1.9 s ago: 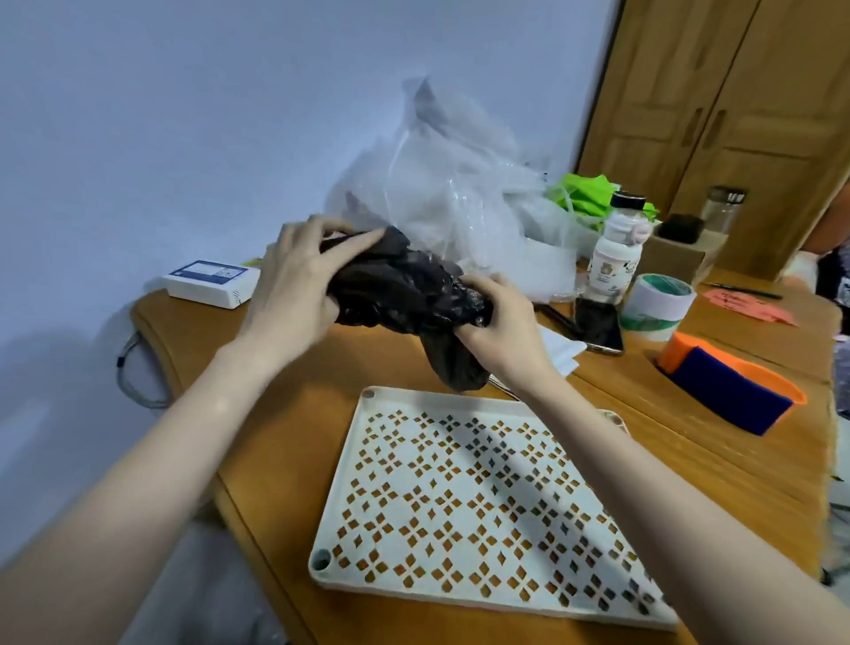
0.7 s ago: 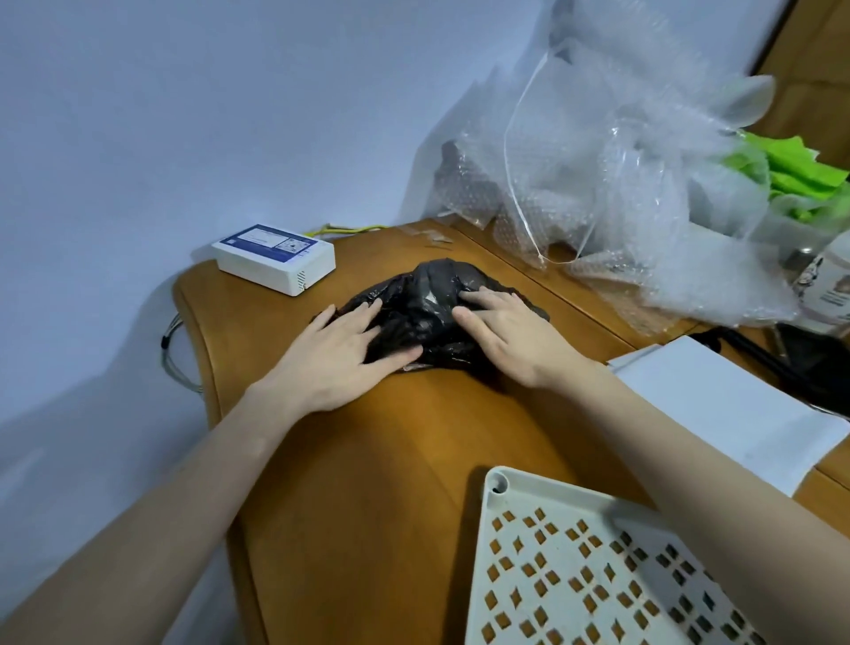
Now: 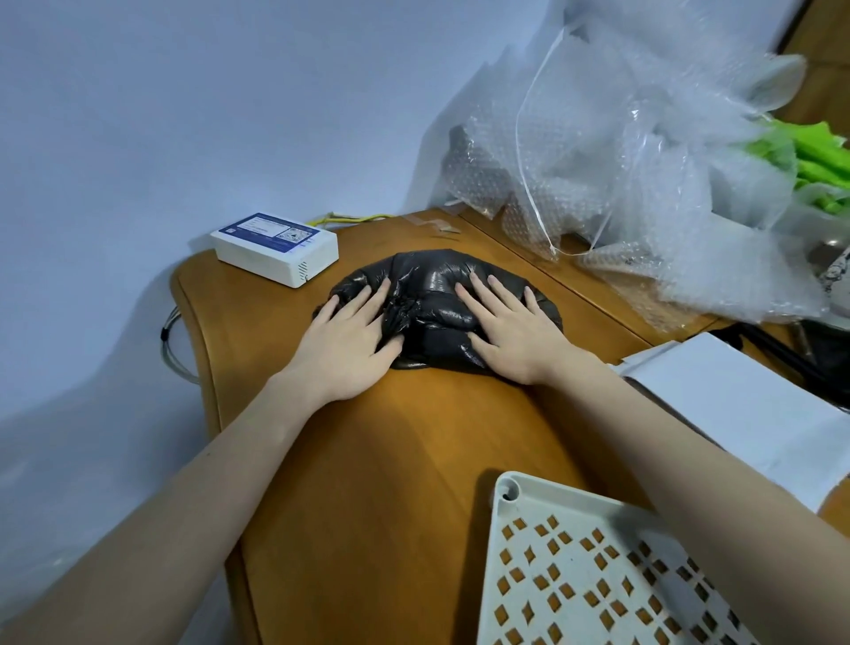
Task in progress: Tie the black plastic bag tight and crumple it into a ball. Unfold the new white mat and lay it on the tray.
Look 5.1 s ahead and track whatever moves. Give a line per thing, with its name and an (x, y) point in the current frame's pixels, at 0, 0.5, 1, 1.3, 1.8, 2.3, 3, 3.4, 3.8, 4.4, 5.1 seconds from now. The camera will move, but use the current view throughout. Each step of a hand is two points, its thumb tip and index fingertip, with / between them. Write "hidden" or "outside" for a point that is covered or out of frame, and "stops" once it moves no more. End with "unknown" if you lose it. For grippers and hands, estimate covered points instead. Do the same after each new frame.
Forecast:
black plastic bag: (430, 310) (433, 313) (435, 313) (378, 308) stops
white mat with grey inner side: (741, 410) (741, 410) (741, 410) (741, 410) (741, 410) (741, 410) (737, 415) (728, 421) (824, 392) outside outside
left hand: (402, 329)/(405, 289) (405, 331)/(405, 295) (409, 336)/(405, 262) (428, 324)/(386, 210) (701, 364)/(690, 148) outside (841, 516)/(790, 403) (830, 445)/(776, 438) outside unknown
right hand: (464, 328)/(458, 280) (460, 326)/(455, 283) (461, 335)/(469, 252) (477, 308)/(489, 229) (729, 339)/(738, 213) outside outside (831, 464)/(805, 405) outside unknown

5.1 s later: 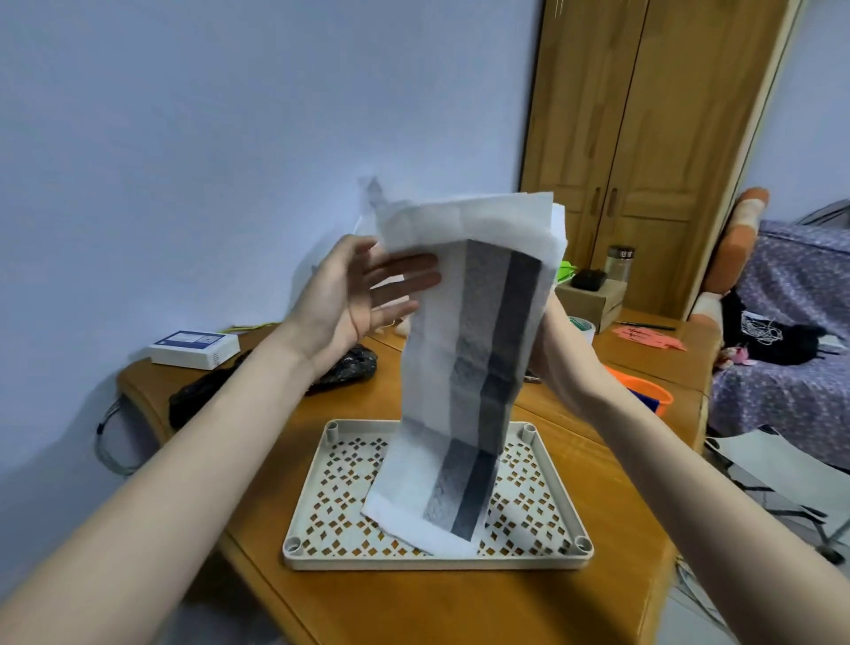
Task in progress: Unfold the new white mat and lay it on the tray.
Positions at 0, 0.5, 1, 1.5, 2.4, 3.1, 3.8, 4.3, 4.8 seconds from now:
white mat with grey inner side: (465, 370) (453, 366) (446, 358) (436, 329) (422, 314) (442, 418) (431, 398) (433, 398) (433, 374)
left hand: (380, 245)/(425, 249) (446, 301)/(402, 239) (475, 311)/(464, 291) (412, 256)/(429, 251) (334, 194)/(315, 173) (463, 345)/(415, 291) (424, 315)/(382, 298) (415, 315)/(369, 289) (346, 320)/(313, 307)
right hand: (508, 283)/(486, 292) (495, 284)/(462, 295) (530, 252)/(452, 277) (471, 291)/(491, 252) (502, 244)/(493, 249) (459, 312)/(461, 308) (463, 341)/(483, 324) (492, 322)/(514, 336) (548, 294)/(553, 298)

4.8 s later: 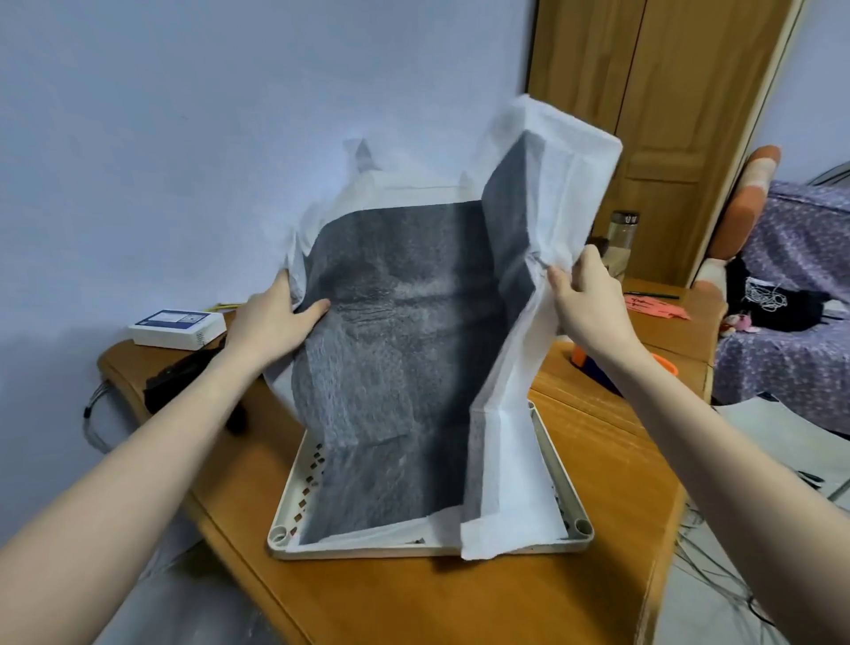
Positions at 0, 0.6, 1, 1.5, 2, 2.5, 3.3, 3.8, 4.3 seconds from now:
white mat with grey inner side: (425, 352) (453, 358) (457, 374) (442, 391) (423, 377) (414, 339) (431, 336) (432, 336) (442, 330)
left hand: (329, 297)/(294, 283) (297, 272)/(276, 261) (320, 267)/(332, 235) (431, 236)/(448, 263) (387, 241)/(394, 235) (359, 224)/(366, 186) (329, 220)/(302, 193) (325, 215)/(292, 194) (322, 218)/(297, 194)
right hand: (548, 263)/(554, 268) (607, 213)/(609, 220) (600, 206)/(599, 212) (430, 283)/(422, 261) (467, 288)/(463, 265) (492, 264)/(490, 270) (494, 269)/(500, 257) (535, 220)/(514, 230) (554, 198)/(536, 216)

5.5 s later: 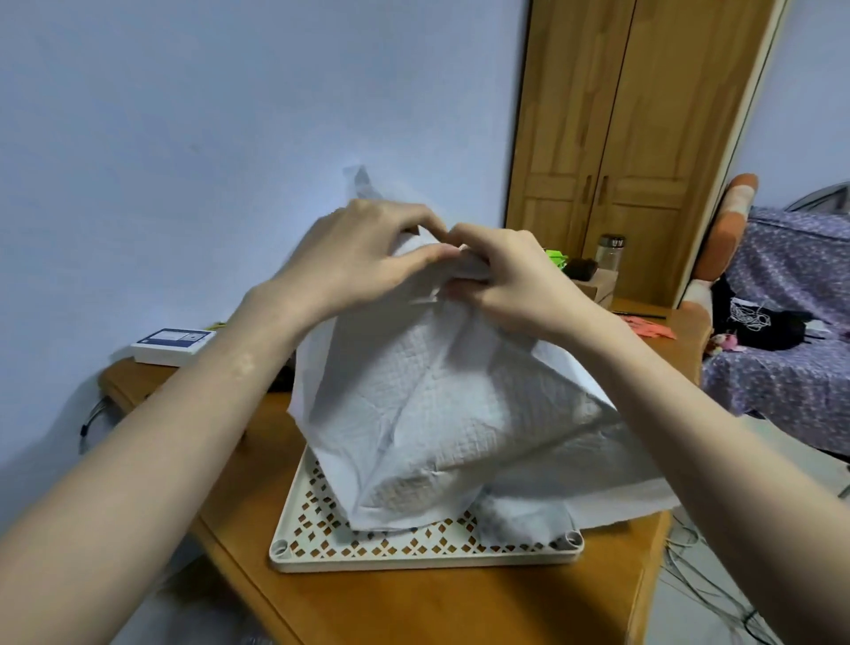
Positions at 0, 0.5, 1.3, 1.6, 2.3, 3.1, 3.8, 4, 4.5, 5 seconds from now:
white mat with grey inner side: (445, 392) (417, 393) (420, 362) (440, 347) (412, 344) (420, 337) (451, 410) (465, 380) (487, 375) (454, 367)
left hand: (459, 243)/(449, 232) (356, 234)/(350, 242) (321, 233)/(311, 239) (362, 226)/(351, 204) (391, 240)/(364, 250) (389, 216)/(437, 215) (377, 252)/(385, 264) (379, 243)/(398, 221) (404, 260)/(401, 273) (381, 251)/(395, 230)
right hand: (446, 289)/(443, 268) (476, 327)/(505, 329) (519, 283)/(551, 288) (528, 228)/(524, 234) (522, 232)/(525, 235) (433, 301)/(435, 314) (473, 322)/(471, 312) (481, 311)/(509, 305) (482, 308)/(507, 295) (503, 335)/(517, 321)

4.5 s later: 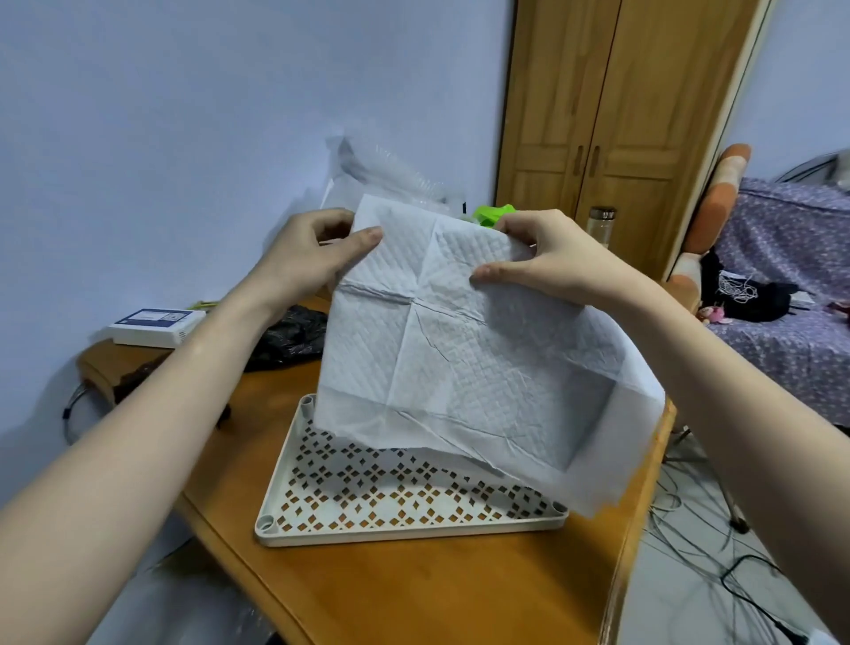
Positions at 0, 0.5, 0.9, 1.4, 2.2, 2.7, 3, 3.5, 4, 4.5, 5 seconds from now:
white mat with grey inner side: (471, 346) (438, 339) (425, 327) (432, 360) (424, 337) (440, 328) (437, 315) (444, 319) (436, 325) (424, 345) (401, 344)
left hand: (384, 228)/(382, 242) (359, 218)/(374, 196) (397, 210)/(402, 191) (435, 207)/(409, 230) (420, 179)/(359, 229) (374, 229)/(363, 230) (360, 218)/(362, 192) (347, 199)/(360, 187) (371, 188)/(383, 141) (425, 157)/(408, 174) (333, 182)/(330, 206)
right hand: (466, 276)/(492, 263) (488, 305)/(503, 290) (473, 283)/(479, 270) (476, 262)/(470, 236) (507, 219)/(549, 218) (522, 208)/(559, 211) (513, 194)/(530, 175) (504, 192)/(542, 163) (481, 200)/(485, 185) (461, 250)/(454, 244) (475, 320)/(476, 310)

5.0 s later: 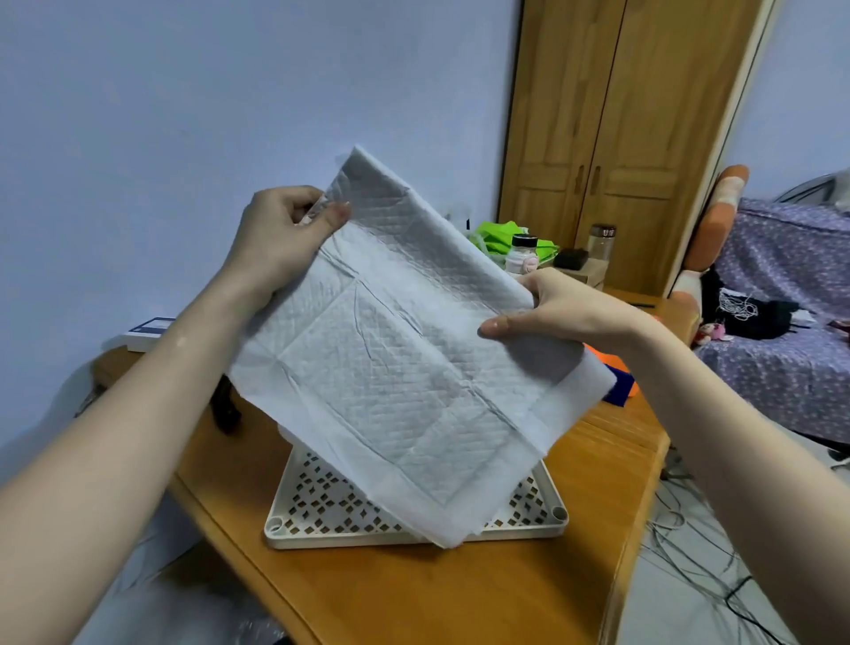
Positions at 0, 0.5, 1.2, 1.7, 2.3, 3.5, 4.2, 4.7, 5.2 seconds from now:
white mat with grey inner side: (409, 352) (401, 369) (422, 422) (412, 468) stops
left hand: (349, 202)/(345, 223) (306, 244)/(302, 267) (309, 349)/(321, 342) (323, 406)/(320, 395) (339, 430)/(331, 400) (397, 448)/(395, 415) (403, 471)/(394, 424) (403, 471)/(388, 421) (350, 508)/(353, 455)
right hand: (479, 331)/(480, 322) (502, 336)/(506, 323) (503, 329)/(522, 294) (477, 405)/(491, 354) (490, 433)/(477, 409) (413, 454)/(417, 412) (415, 472)/(416, 429) (415, 471)/(424, 424) (467, 503)/(461, 444)

